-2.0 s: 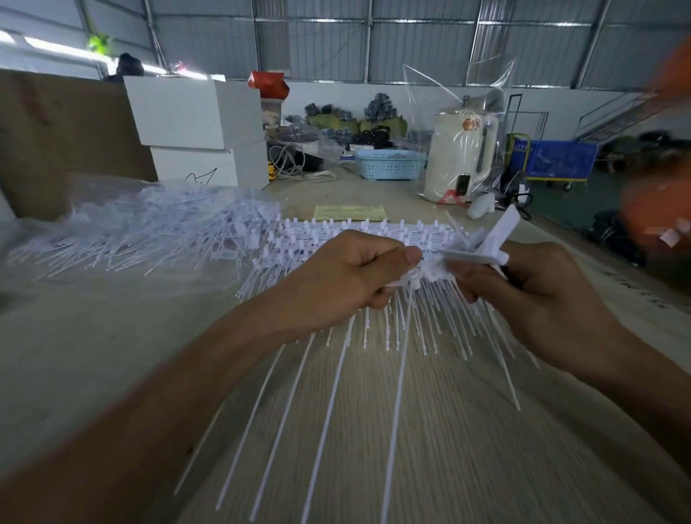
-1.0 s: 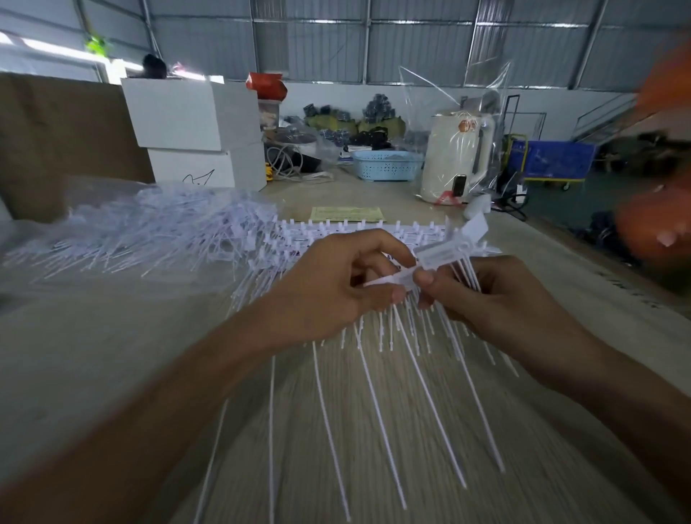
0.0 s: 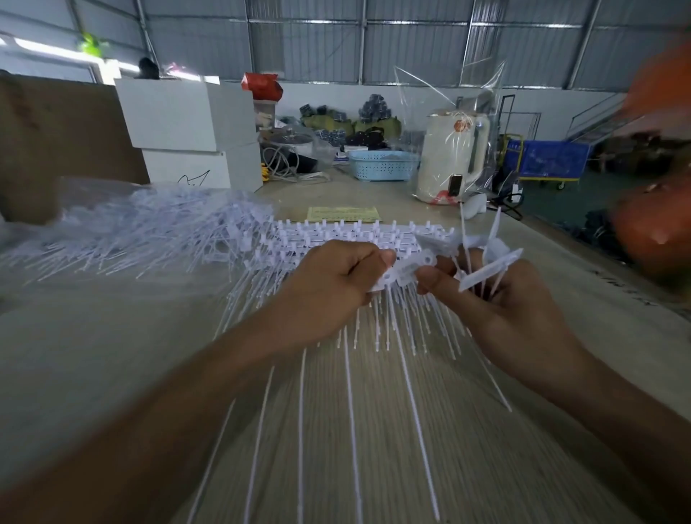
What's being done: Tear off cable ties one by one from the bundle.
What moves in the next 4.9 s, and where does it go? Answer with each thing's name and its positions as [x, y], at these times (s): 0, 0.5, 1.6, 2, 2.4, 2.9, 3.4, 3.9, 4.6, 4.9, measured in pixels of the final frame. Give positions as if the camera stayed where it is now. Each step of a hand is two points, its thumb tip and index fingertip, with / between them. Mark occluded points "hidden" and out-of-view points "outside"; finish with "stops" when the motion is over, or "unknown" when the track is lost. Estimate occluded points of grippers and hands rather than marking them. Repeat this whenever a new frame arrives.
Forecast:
strip of white cable ties: [351, 324] [342, 331] [311, 348] [321, 310] [337, 349] [352, 340] [361, 324] [364, 319] [371, 302] [284, 230]
bunch of loose white cable ties: [480, 261] [469, 285] [462, 296] [485, 245] [480, 256] [475, 243] [471, 232] [466, 244] [465, 253] [425, 302]
left hand: [390, 248]/[369, 293] [392, 279]/[356, 309] [376, 279]/[341, 306] [354, 255]/[355, 276] [396, 297]/[405, 288] [408, 304]/[414, 281] [392, 266]/[373, 301] [383, 247]/[377, 289] [392, 246]/[366, 282] [372, 277]/[370, 295]
right hand: [425, 271]/[419, 264] [430, 287]/[439, 313] [436, 309]/[445, 332] [466, 259]/[457, 281] [442, 261]/[454, 318] [427, 274]/[452, 316] [428, 266]/[444, 298] [417, 266]/[434, 318] [421, 277]/[428, 298] [427, 303]/[410, 321]

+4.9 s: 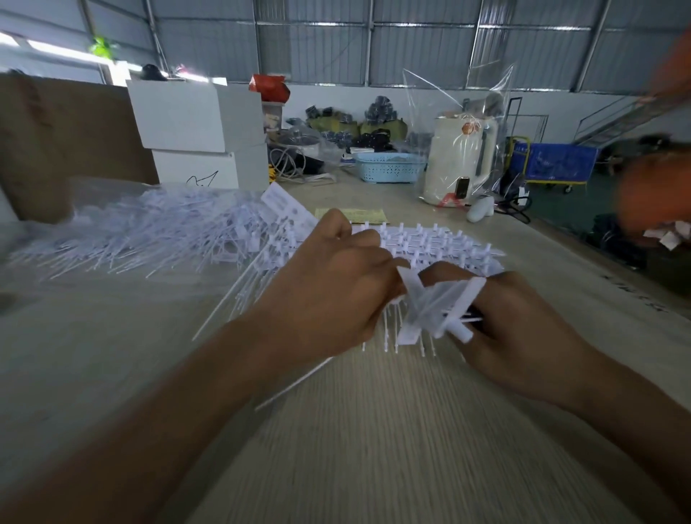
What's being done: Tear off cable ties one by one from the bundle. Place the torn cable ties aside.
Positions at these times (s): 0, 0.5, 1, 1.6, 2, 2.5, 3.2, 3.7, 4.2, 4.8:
strip of white cable ties: [297, 232] [279, 220] [365, 213] [338, 157] [313, 141] [208, 102] outside [355, 249] [393, 273] [387, 282]
bunch of loose white cable ties: [437, 306] [483, 249] [551, 229] [484, 214] [523, 210] [521, 209] [498, 243] [428, 233] [475, 220] [460, 220]
left hand: [383, 279]/[381, 297] [384, 233]/[382, 242] [376, 215]/[390, 200] [343, 151]/[335, 139] [316, 131]/[313, 115] [180, 97]/[181, 58] outside [387, 222]/[382, 224] [383, 257]/[399, 238] [365, 276]/[398, 249]
right hand: [439, 307]/[423, 325] [434, 274]/[455, 298] [491, 225]/[447, 257] [454, 248]/[416, 282] [481, 239]/[442, 278] [485, 235]/[457, 278] [465, 256]/[452, 289] [400, 241]/[383, 230] [430, 250]/[437, 278] [421, 248]/[436, 302]

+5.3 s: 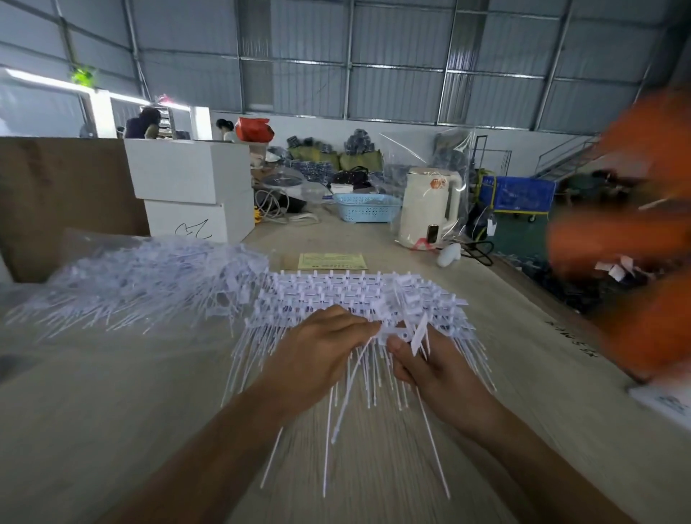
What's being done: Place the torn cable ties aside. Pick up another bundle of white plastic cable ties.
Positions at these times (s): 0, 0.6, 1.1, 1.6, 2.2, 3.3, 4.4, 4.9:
strip of white cable ties: [358, 357] [361, 354] [344, 355] [361, 343] [381, 341] [365, 350] [362, 374] [356, 358]
bunch of loose white cable ties: [410, 319] [412, 311] [420, 307] [421, 300] [441, 300] [428, 309] [400, 328] [418, 330]
left hand: [350, 344]/[375, 324] [368, 343]/[374, 325] [356, 341]/[366, 328] [368, 342]/[387, 302] [363, 346]/[379, 315] [367, 338]/[375, 351] [372, 370]/[378, 368] [369, 360]/[378, 347]
right hand: [391, 336]/[397, 357] [397, 335]/[397, 361] [409, 328]/[420, 361] [405, 329]/[399, 352] [408, 329]/[412, 356] [404, 338]/[410, 371] [394, 346]/[399, 371] [426, 341]/[433, 356]

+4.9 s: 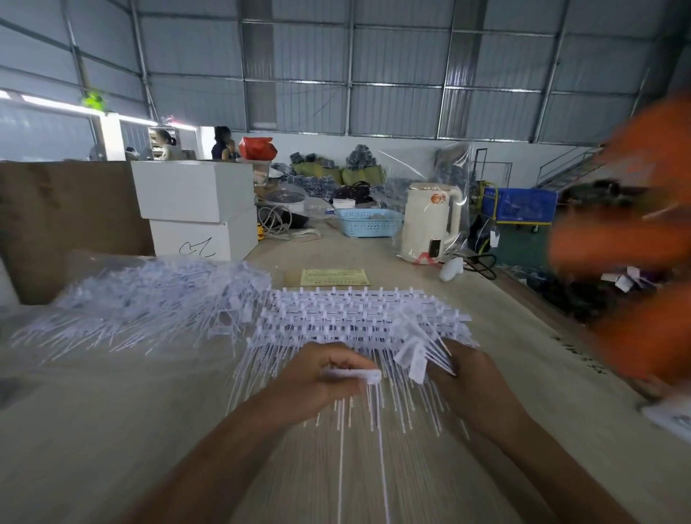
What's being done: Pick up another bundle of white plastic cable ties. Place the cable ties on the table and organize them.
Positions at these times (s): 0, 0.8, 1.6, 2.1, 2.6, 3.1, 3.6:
strip of white cable ties: [356, 378] [363, 377] [378, 367] [378, 362] [367, 360] [357, 370] [363, 347]
bunch of loose white cable ties: [419, 348] [396, 365] [410, 327] [425, 326] [420, 331] [400, 351] [427, 329]
left hand: [369, 380]/[379, 367] [376, 380]/[382, 373] [376, 371]/[382, 346] [365, 358]/[386, 348] [364, 353]/[373, 363] [356, 369]/[363, 366] [360, 344]/[365, 361]
right hand: [428, 359]/[435, 376] [402, 382]/[385, 387] [399, 352]/[404, 388] [402, 346]/[412, 387] [402, 356]/[410, 394] [389, 373]/[388, 404] [398, 353]/[398, 382]

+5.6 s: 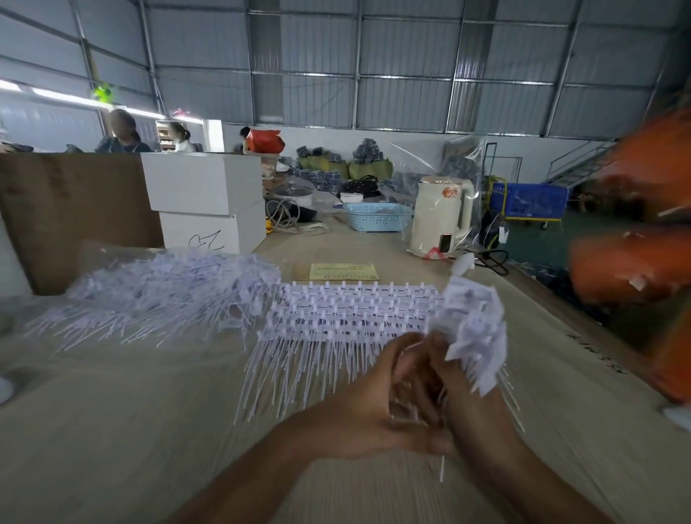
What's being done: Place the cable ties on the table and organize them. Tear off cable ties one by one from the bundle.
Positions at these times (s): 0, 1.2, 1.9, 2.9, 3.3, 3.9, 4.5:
bunch of loose white cable ties: [470, 335] [384, 281] [148, 298] [145, 276] hidden hidden hidden
clear plastic bag of cable ties: [167, 294] [167, 294] [167, 294] [148, 287] [143, 281] [163, 292] [163, 292]
left hand: [446, 442]/[437, 332] [353, 316]/[372, 325] [134, 330]/[152, 340] [155, 306]/[171, 300] [186, 271]/[188, 267] [177, 296]/[181, 296] [288, 300]/[281, 305]
right hand: [425, 342]/[412, 375] [342, 291]/[322, 319] [204, 338]/[195, 322] [218, 257]/[219, 241] [221, 260]/[216, 243] [296, 308]/[285, 307] [432, 326]/[434, 313]

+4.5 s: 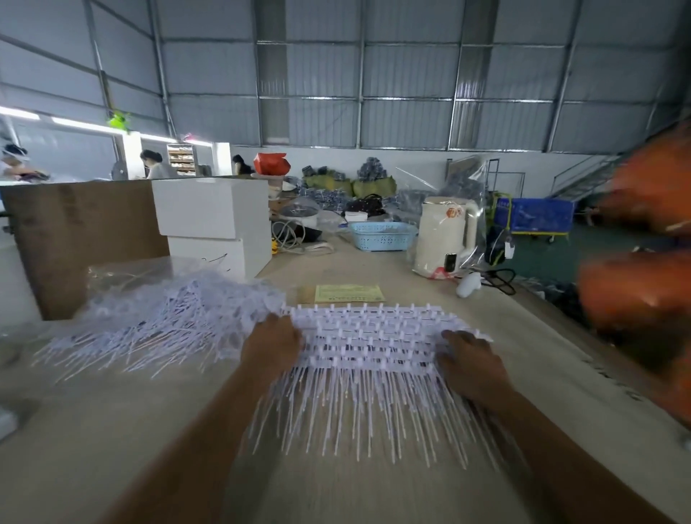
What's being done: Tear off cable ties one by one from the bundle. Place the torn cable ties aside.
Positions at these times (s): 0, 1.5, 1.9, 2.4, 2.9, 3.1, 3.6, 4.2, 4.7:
strip of white cable ties: [367, 351] [384, 351] [390, 330] [398, 321] [388, 296] [388, 295] [417, 245] [376, 292] [366, 331]
left hand: [295, 326]/[288, 330] [298, 335]/[292, 332] [287, 321]/[294, 314] [287, 316]/[289, 309] [382, 293]/[380, 278] [377, 269]/[391, 275] [381, 208]/[401, 204] [289, 309]/[301, 301] [281, 299]/[269, 298]
right hand: [440, 350]/[442, 336] [483, 352]/[477, 342] [504, 346]/[489, 330] [509, 325]/[505, 311] [409, 318]/[399, 299] [387, 321]/[379, 308] [447, 310]/[418, 312] [468, 294]/[470, 277] [463, 339]/[459, 332]

